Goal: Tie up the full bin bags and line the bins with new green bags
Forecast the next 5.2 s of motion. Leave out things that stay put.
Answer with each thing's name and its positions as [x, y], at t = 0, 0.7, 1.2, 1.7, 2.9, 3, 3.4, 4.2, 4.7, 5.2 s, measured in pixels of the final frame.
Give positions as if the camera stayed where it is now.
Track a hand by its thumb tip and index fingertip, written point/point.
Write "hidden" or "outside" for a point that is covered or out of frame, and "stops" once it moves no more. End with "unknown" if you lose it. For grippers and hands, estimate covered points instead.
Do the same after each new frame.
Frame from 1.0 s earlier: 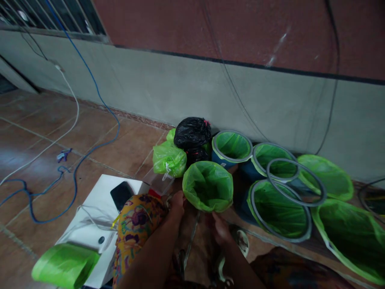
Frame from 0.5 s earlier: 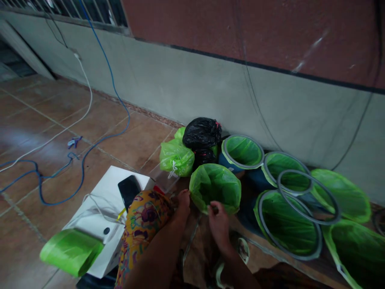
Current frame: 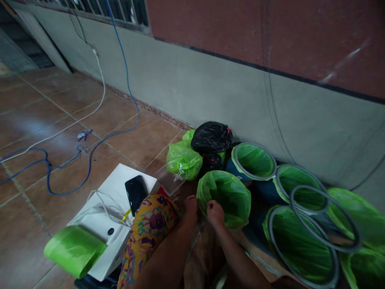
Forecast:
left hand: [199, 198]/[197, 197] [201, 193]/[200, 186] [201, 195]/[199, 185] [204, 176]/[204, 173] [209, 169]/[209, 171] [210, 172]/[209, 173] [208, 176]/[208, 174] [218, 167]/[217, 169] [214, 173]/[215, 171] [237, 175]/[236, 171]
right hand: [209, 204]/[206, 206] [202, 184]/[201, 189] [207, 185]/[205, 187] [207, 172]/[208, 177] [225, 167]/[223, 169] [223, 173]/[222, 171] [227, 174]/[224, 173] [229, 171]/[227, 171] [230, 180]/[228, 175] [256, 189]/[250, 191]

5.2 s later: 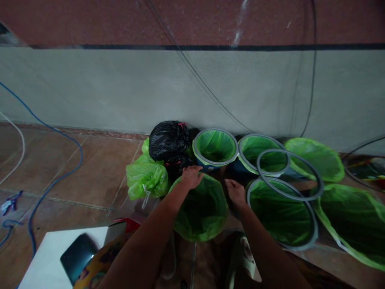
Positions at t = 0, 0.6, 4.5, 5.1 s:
left hand: [202, 174]/[202, 169] [202, 176]/[204, 175] [219, 228]/[221, 219] [182, 240]/[187, 236]
right hand: [226, 180]/[223, 182] [216, 187]/[215, 183] [212, 191]/[214, 183] [218, 237]/[210, 238]

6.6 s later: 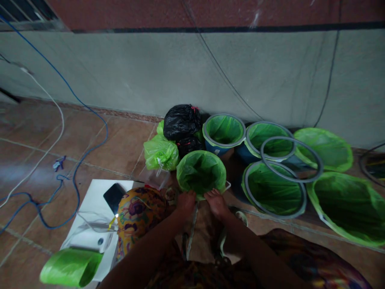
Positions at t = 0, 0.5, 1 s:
left hand: [191, 199]/[194, 198] [171, 184]/[174, 179] [180, 180]/[179, 180]
right hand: [207, 199]/[204, 200] [196, 200]/[192, 197] [193, 194]/[191, 194]

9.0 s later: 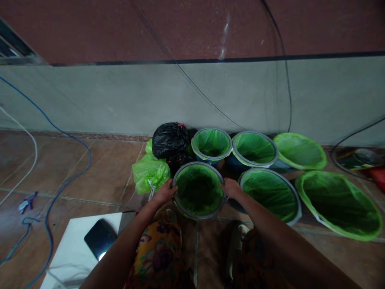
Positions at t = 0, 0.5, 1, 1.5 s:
right hand: [220, 185]/[223, 186] [221, 186]/[221, 188] [222, 187]/[221, 188] [206, 175]/[200, 165]

